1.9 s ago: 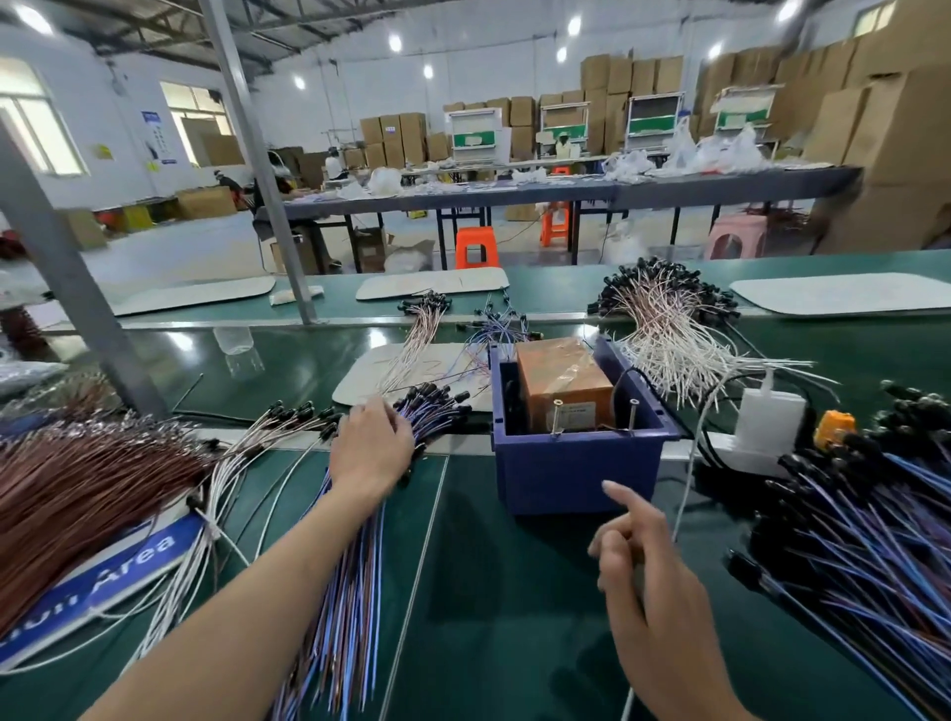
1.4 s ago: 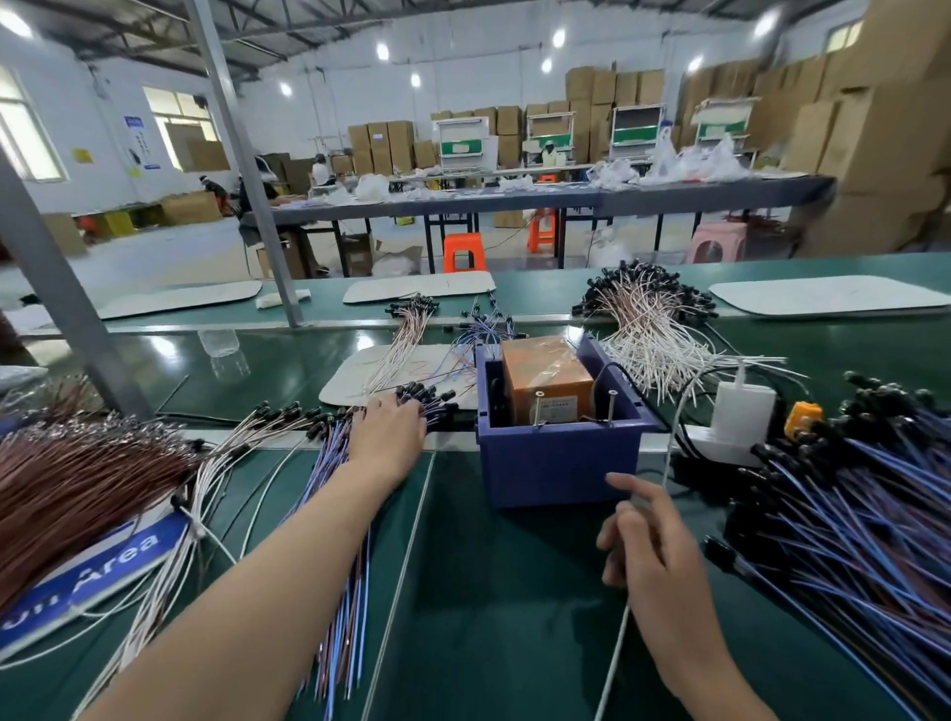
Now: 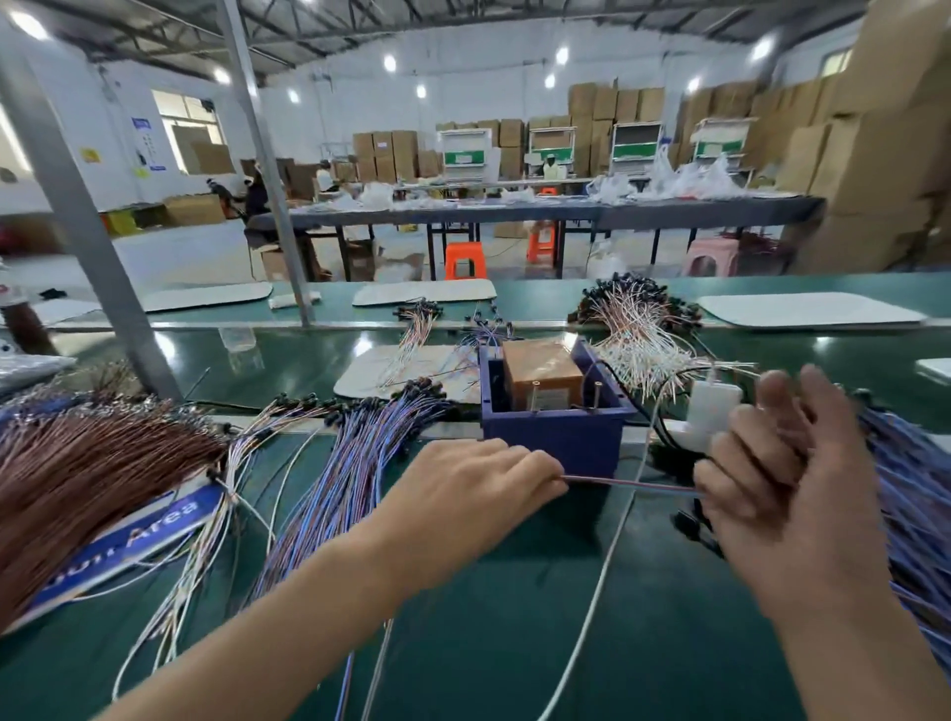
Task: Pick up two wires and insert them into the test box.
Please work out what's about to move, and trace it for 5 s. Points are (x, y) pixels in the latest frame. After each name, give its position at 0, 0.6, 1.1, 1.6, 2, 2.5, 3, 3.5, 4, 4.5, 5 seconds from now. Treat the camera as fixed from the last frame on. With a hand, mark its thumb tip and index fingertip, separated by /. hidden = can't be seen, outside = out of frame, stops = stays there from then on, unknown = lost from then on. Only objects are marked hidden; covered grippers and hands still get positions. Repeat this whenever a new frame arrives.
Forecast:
blue and brown wire pair with black indicator lamp: (632, 485) (593, 634) (563, 605) (577, 627) (554, 586) (547, 540) (542, 540) stops
left hand: (562, 475)/(546, 472) (588, 537)/(611, 528) (551, 508)/(577, 494) (581, 495)/(582, 498) (515, 458)/(522, 465) (509, 445)/(514, 440) (513, 447)/(516, 441) (514, 449)/(518, 442) (514, 449)/(518, 444) (514, 450)/(520, 446) (503, 446)/(510, 442)
right hand: (800, 360)/(766, 387) (616, 446)/(553, 472) (600, 468)/(574, 474) (603, 460)/(586, 484) (632, 449)/(607, 458) (620, 433)/(616, 425) (606, 426)/(604, 428) (602, 427)/(600, 428) stops

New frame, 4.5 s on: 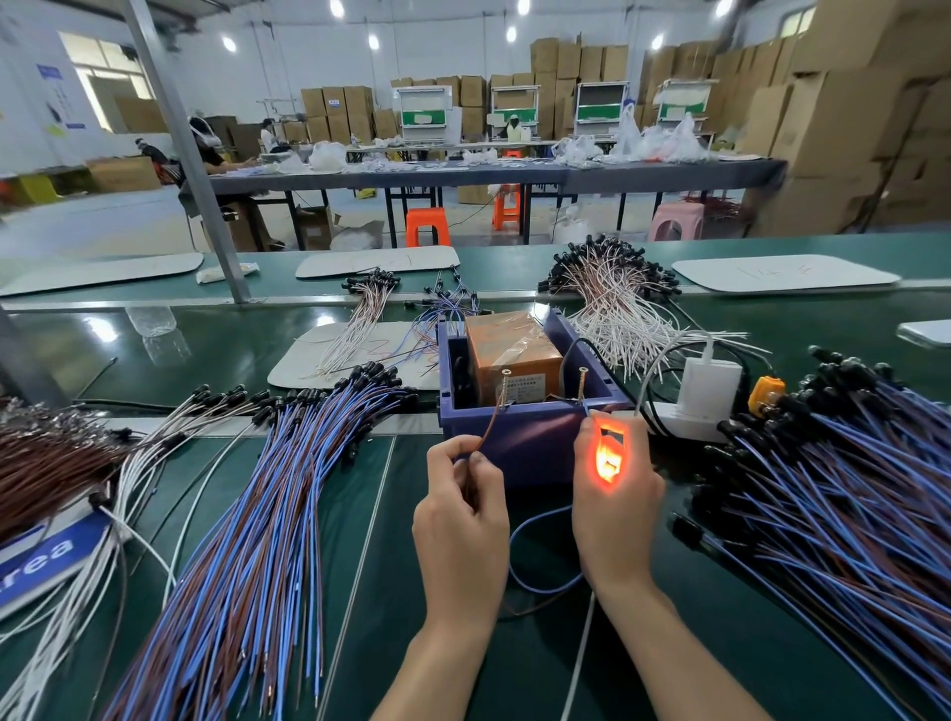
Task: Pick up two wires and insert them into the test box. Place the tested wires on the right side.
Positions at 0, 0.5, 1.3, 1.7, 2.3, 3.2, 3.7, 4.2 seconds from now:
blue and brown wire pair with black indicator lamp: (517, 577) (515, 580) outside outside outside hidden hidden hidden

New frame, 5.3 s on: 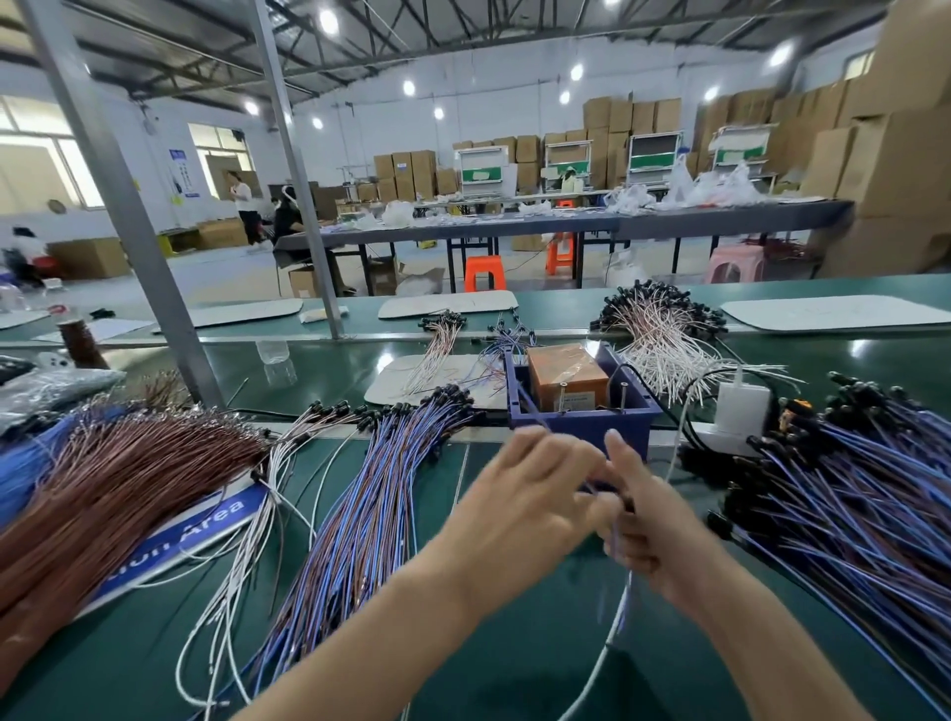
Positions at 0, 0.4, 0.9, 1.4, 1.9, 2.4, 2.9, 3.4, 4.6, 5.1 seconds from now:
blue and brown wire pair with black indicator lamp: (621, 595) (614, 624) (586, 635) (565, 612) (551, 561) (556, 540) (559, 532) (560, 533) (555, 550) (713, 491)
left hand: (590, 496)/(600, 496) (586, 517)/(606, 532) (586, 490)/(585, 477) (533, 489)/(549, 490) (512, 444)/(521, 438) (532, 439)/(533, 432) (537, 437)/(536, 428) (544, 439)/(543, 429) (505, 455)/(506, 442) (741, 490)/(760, 487)
right hand: (606, 434)/(562, 483) (588, 472)/(581, 516) (591, 478)/(567, 476) (615, 484)/(604, 461) (638, 456)/(616, 449) (640, 434)/(636, 432) (632, 421)/(633, 427) (626, 418)/(625, 426) (640, 435)/(622, 440) (814, 295)/(734, 314)

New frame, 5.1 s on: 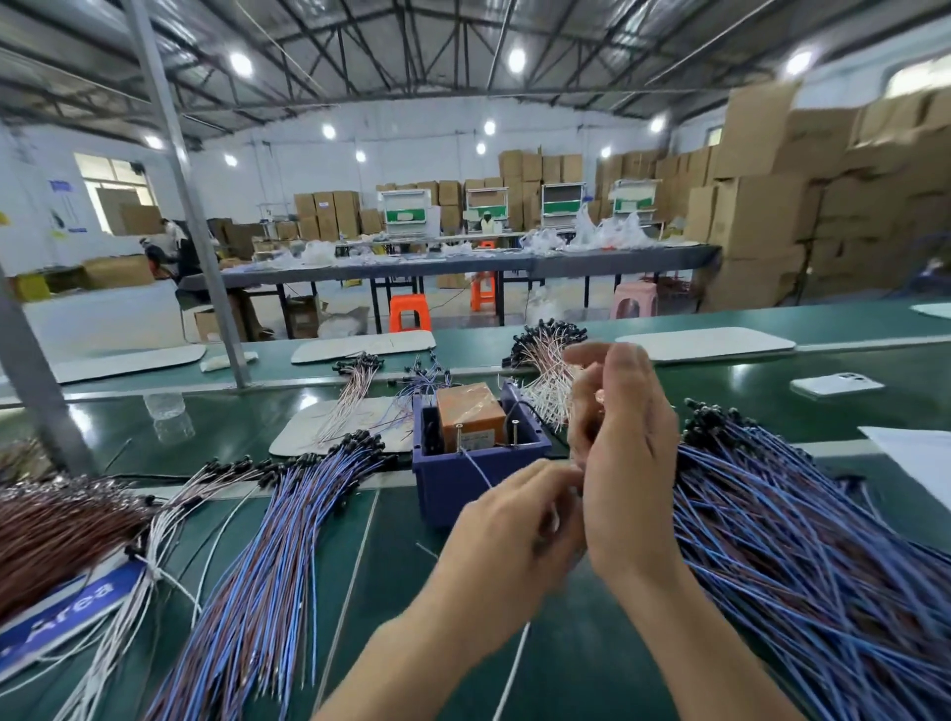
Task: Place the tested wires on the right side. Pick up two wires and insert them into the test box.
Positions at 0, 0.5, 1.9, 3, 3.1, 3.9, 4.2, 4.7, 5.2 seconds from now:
blue and brown wire pair with black indicator lamp: (557, 520) (786, 454) hidden hidden hidden hidden hidden hidden hidden
blue and brown wire pair with black indicator lamp: hidden hidden hidden (373, 517) (391, 567) (492, 548) (499, 554) (487, 559) (469, 572)
left hand: (586, 515)/(600, 511) (678, 321)/(706, 321) (323, 494)/(329, 500) (452, 458)/(445, 458) (504, 522)/(497, 531) (478, 519)/(507, 515) (490, 530)/(504, 522) (482, 535)/(486, 502) (407, 501)/(423, 482)
right hand: (616, 349)/(561, 366) (765, 366)/(735, 349) (439, 533)/(424, 537) (536, 441)/(493, 441) (572, 436)/(532, 437) (490, 499)/(480, 478) (501, 478)/(479, 470) (476, 485)/(448, 488) (529, 476)/(513, 475)

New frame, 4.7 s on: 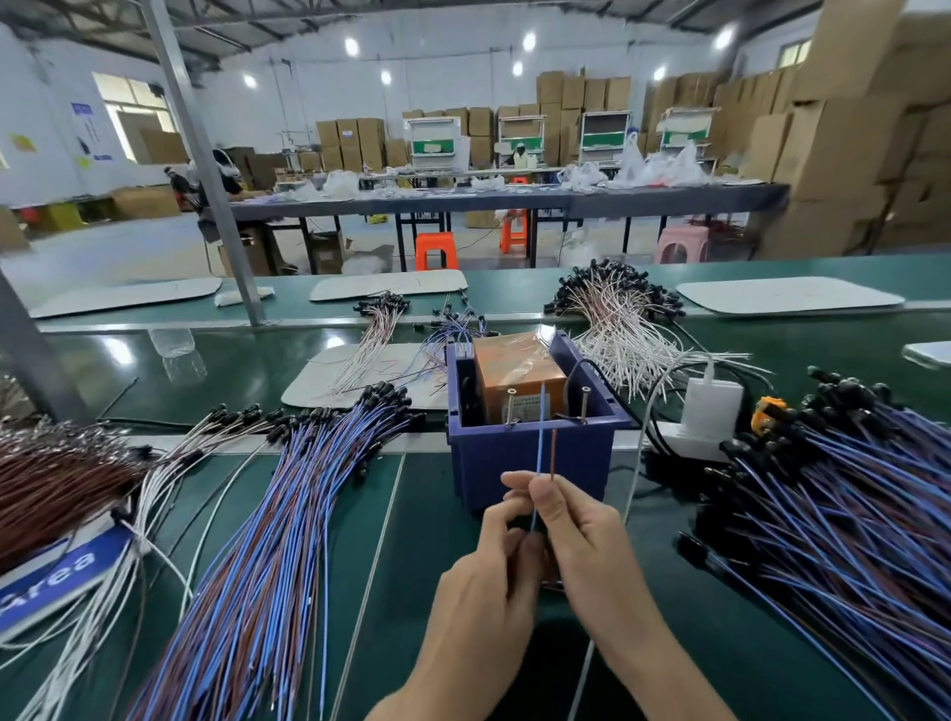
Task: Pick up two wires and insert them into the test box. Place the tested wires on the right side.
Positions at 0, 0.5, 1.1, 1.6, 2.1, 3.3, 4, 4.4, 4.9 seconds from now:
blue and brown wire pair with black indicator lamp: (550, 580) (523, 589) (516, 579) (523, 585) (521, 586) (518, 591) (816, 602) outside outside
left hand: (541, 543)/(549, 499) (443, 491)/(464, 467) (437, 481)/(451, 455) (453, 487)/(468, 466) (456, 486)/(470, 468) (444, 486)/(459, 480) (824, 622)/(889, 618) outside (893, 422)/(877, 434)
right hand: (537, 477)/(497, 478) (601, 463)/(582, 462) (607, 465)/(598, 448) (610, 465)/(601, 451) (605, 468)/(596, 447) (600, 469)/(585, 447) (894, 324)/(799, 323) outside outside

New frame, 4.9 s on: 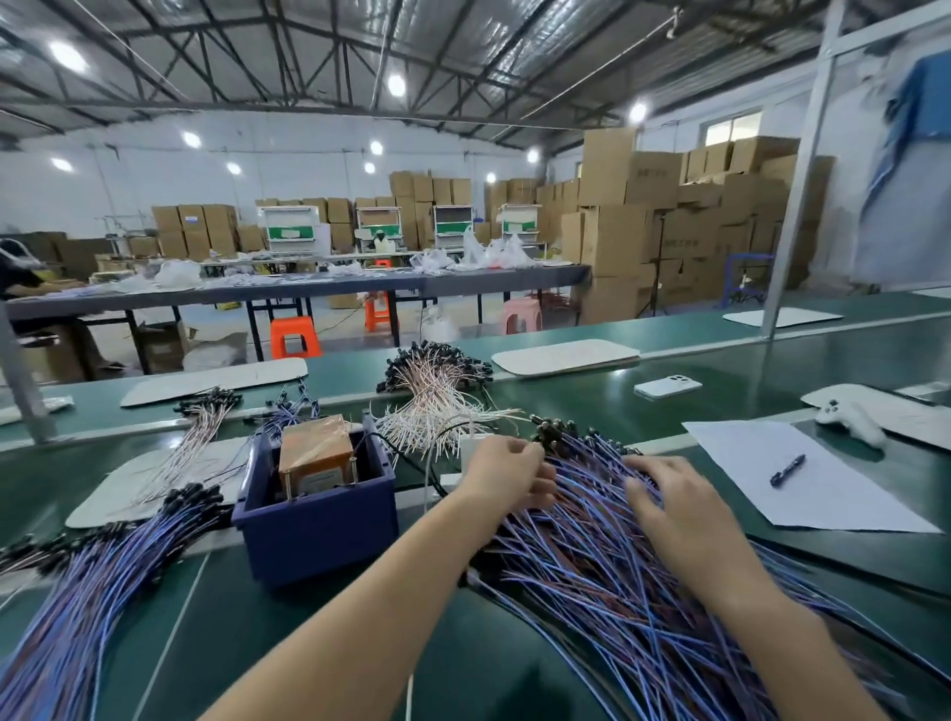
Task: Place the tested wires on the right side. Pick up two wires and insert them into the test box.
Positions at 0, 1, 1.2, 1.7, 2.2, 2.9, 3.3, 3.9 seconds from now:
blue and brown wire pair with black indicator lamp: hidden hidden hidden (85, 588) (14, 611) (336, 629) (289, 683) (331, 697)
left hand: (538, 447)/(541, 457) (129, 530)/(128, 535) (151, 535)/(136, 537) (71, 486)/(80, 492) (25, 474)/(41, 480) (310, 645)/(324, 615) (239, 546)/(245, 495) (319, 609)/(341, 609)
right hand: (629, 478)/(619, 458) (296, 588)/(265, 599) (297, 587)/(266, 596) (298, 588)/(265, 596) (301, 585)/(264, 589) (426, 497)/(418, 508) (349, 513)/(311, 539) (305, 559)/(285, 562)

